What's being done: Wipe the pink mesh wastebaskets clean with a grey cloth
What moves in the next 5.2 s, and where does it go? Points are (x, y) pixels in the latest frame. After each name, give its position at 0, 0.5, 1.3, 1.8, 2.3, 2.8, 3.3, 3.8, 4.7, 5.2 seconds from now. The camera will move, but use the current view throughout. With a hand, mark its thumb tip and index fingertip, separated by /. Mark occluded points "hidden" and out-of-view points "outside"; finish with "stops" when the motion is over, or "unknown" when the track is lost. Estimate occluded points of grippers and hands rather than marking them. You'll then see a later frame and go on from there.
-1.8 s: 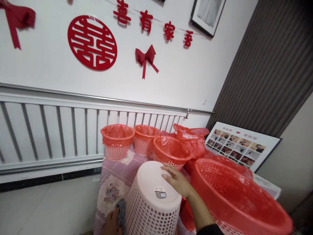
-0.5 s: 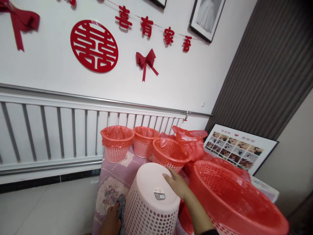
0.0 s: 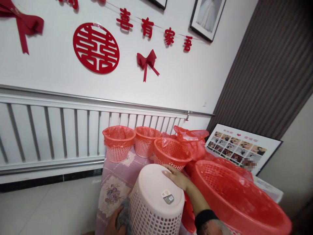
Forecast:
grey cloth: (130, 200) (138, 190) (122, 213) (136, 187) (124, 206) (123, 217) (136, 189) (124, 208) (130, 190) (122, 214)
right hand: (163, 171)/(159, 168) (163, 171)/(160, 168) (164, 173)/(168, 166) (159, 178)/(162, 172) (159, 179)/(162, 172) (158, 180)/(158, 170) stops

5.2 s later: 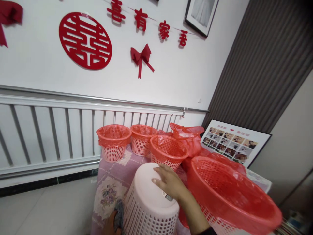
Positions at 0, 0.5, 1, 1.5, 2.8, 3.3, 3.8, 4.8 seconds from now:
grey cloth: (119, 214) (121, 217) (131, 187) (120, 208) (123, 197) (123, 203) (125, 213) (124, 208)
left hand: (116, 230)/(117, 211) (118, 223)/(119, 205) (128, 184)/(130, 169) (116, 222)/(117, 204) (120, 204)/(123, 190) (119, 211)/(121, 196) (123, 222)/(122, 206) (120, 215)/(120, 200)
right hand: (153, 180)/(154, 169) (154, 177)/(153, 169) (154, 178)/(153, 170) (155, 177)/(153, 170) (162, 169)/(161, 161) (165, 183)/(168, 173) (162, 169)/(165, 163) (162, 171)/(164, 166)

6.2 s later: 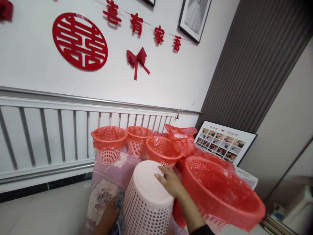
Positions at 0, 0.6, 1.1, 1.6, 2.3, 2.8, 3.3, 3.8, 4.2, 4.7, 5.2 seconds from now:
grey cloth: (119, 204) (119, 205) (120, 197) (120, 196) (122, 190) (114, 215) (119, 208) (124, 199) (128, 192) (116, 207) (126, 180)
left hand: (116, 210)/(119, 197) (115, 207)/(116, 191) (115, 204)/(117, 189) (114, 201)/(118, 185) (119, 196)/(124, 182) (108, 231)/(112, 212) unknown
right hand: (157, 174)/(158, 167) (154, 177)/(152, 168) (153, 176)/(152, 168) (153, 176)/(152, 169) (153, 176)/(152, 170) (154, 173)/(151, 169) (159, 181)/(162, 171) (154, 176)/(154, 167) (154, 175)/(154, 168) stops

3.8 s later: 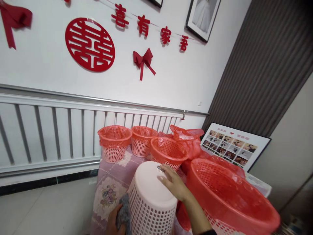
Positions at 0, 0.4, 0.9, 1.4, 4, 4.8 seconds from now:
grey cloth: (128, 198) (133, 191) (121, 206) (131, 179) (138, 195) (156, 164)
right hand: (159, 176)/(158, 168) (159, 176)/(158, 169) (159, 176)/(158, 170) (160, 176)/(159, 171) (160, 177)/(158, 172) (167, 171)/(169, 162)

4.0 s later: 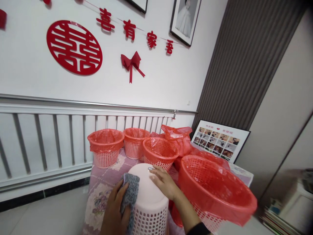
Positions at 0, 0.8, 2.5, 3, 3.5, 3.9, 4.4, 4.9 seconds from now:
pale pink mesh wastebasket: (147, 201) (146, 201) (144, 208) (143, 211) (148, 201) (145, 200) (144, 198) (147, 197)
grey cloth: (130, 197) (147, 164) (115, 203) (125, 202) (137, 200) (142, 161) (151, 184) hidden
left hand: (123, 205)/(125, 185) (151, 171)/(158, 164) (111, 214)/(113, 199) unknown
right hand: (151, 176)/(149, 172) (157, 169)/(160, 160) (160, 168)/(154, 169) (158, 168)/(154, 171) (161, 168)/(155, 168) (167, 170)/(163, 166) (169, 173)/(169, 167) (166, 172)/(164, 166)

